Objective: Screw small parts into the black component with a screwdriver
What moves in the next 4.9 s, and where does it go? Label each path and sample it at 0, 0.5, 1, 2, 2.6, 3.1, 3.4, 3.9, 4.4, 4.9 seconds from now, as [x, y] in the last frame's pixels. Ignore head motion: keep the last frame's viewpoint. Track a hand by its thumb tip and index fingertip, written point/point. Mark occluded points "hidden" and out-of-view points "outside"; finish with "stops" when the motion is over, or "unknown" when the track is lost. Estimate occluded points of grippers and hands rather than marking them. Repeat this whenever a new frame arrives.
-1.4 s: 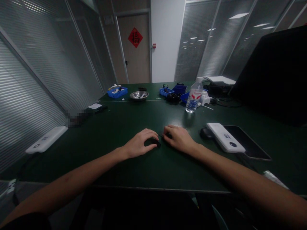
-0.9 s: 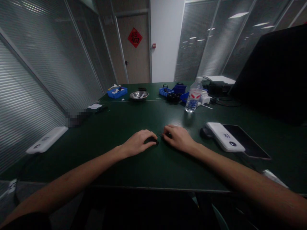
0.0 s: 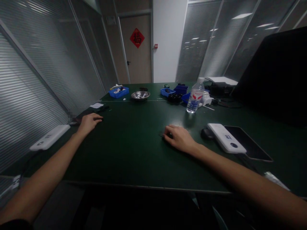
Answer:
small black plastic component: hidden hidden hidden hidden hidden hidden hidden [106, 119] [147, 136] [147, 137]
left hand: [104, 119]/[104, 119] [103, 119]/[103, 119] [103, 119]/[103, 120] [101, 120]/[102, 119] [101, 120]/[102, 120] [101, 120]/[102, 120] [101, 120]/[102, 120] [109, 121]/[110, 119] [153, 141]/[151, 140] [151, 142]/[154, 137]

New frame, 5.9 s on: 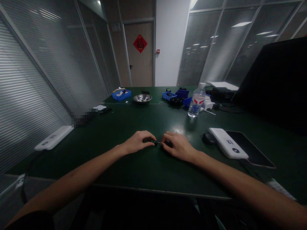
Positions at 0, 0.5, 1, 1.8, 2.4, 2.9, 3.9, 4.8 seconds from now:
small black plastic component: [150, 141] [149, 142] [149, 141] [152, 142] [152, 142] [155, 144] [132, 129] [95, 121]
left hand: [154, 145]/[157, 141] [154, 146]/[158, 143] [154, 144]/[158, 142] [157, 145]/[160, 143] [158, 147]/[162, 141] [152, 137]/[156, 136] [135, 131]/[137, 128] [99, 121]/[100, 122]

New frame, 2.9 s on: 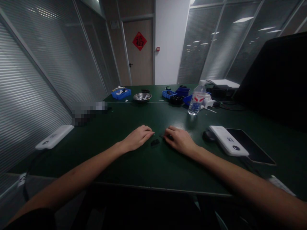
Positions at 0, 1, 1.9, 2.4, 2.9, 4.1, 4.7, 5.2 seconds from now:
small black plastic component: [155, 142] [132, 127] [95, 120] [94, 120] hidden hidden hidden hidden
small black plastic component: hidden hidden hidden hidden hidden [96, 120] [151, 139] [150, 140]
left hand: [152, 135]/[156, 134] [135, 130]/[137, 126] [99, 120]/[100, 120] [97, 121]/[99, 119] [96, 121]/[101, 119] [103, 122]/[101, 122] [156, 145]/[159, 139] [155, 144]/[157, 141]

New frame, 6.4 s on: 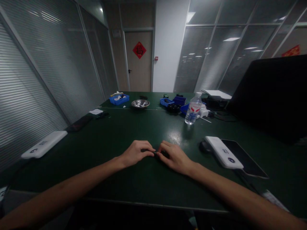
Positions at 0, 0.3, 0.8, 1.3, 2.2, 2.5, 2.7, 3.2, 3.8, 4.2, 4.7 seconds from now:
green-handled screwdriver: [165, 154] [166, 154] [164, 155] [164, 156] [165, 153] [166, 151] [166, 150] [167, 151] [167, 154] [169, 153] [171, 149]
small black plastic component: [148, 151] [148, 151] [148, 151] [148, 153] [148, 151] [151, 151] [152, 153] [150, 152] [150, 154] [147, 162] [153, 153]
left hand: [154, 155]/[157, 153] [154, 155]/[157, 153] [154, 159]/[155, 156] [152, 158]/[156, 154] [152, 157]/[157, 152] [150, 150]/[158, 148] [150, 151]/[158, 148] [151, 154]/[155, 152] [156, 159]/[155, 156] [153, 169]/[152, 166] [159, 159]/[158, 154]
right hand: [159, 154]/[159, 155] [159, 155]/[160, 155] [159, 158]/[159, 157] [158, 156]/[158, 155] [159, 154]/[159, 153] [160, 151]/[160, 150] [162, 150]/[163, 150] [164, 152]/[166, 151] [163, 155]/[164, 154] [165, 155]/[166, 154] [166, 151]/[167, 151]

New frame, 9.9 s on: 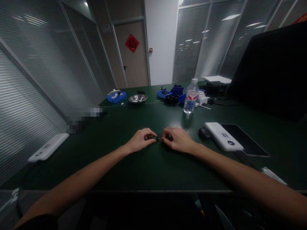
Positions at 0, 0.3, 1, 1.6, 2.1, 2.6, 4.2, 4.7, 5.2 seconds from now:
small black plastic component: [152, 137] [151, 137] [151, 138] [151, 140] [151, 140] [151, 140] [157, 138] [115, 129] hidden
left hand: [156, 141]/[158, 138] [156, 142]/[158, 139] [156, 142]/[159, 139] [156, 142]/[161, 139] [158, 143]/[162, 141] [157, 143]/[163, 138] [154, 142]/[161, 137] [114, 132]/[117, 129] [93, 135]/[94, 132]
right hand: [164, 139]/[165, 140] [164, 139]/[165, 140] [163, 140]/[164, 140] [162, 142]/[162, 141] [161, 140]/[161, 140] [162, 139]/[162, 139] [180, 146]/[176, 142] unknown

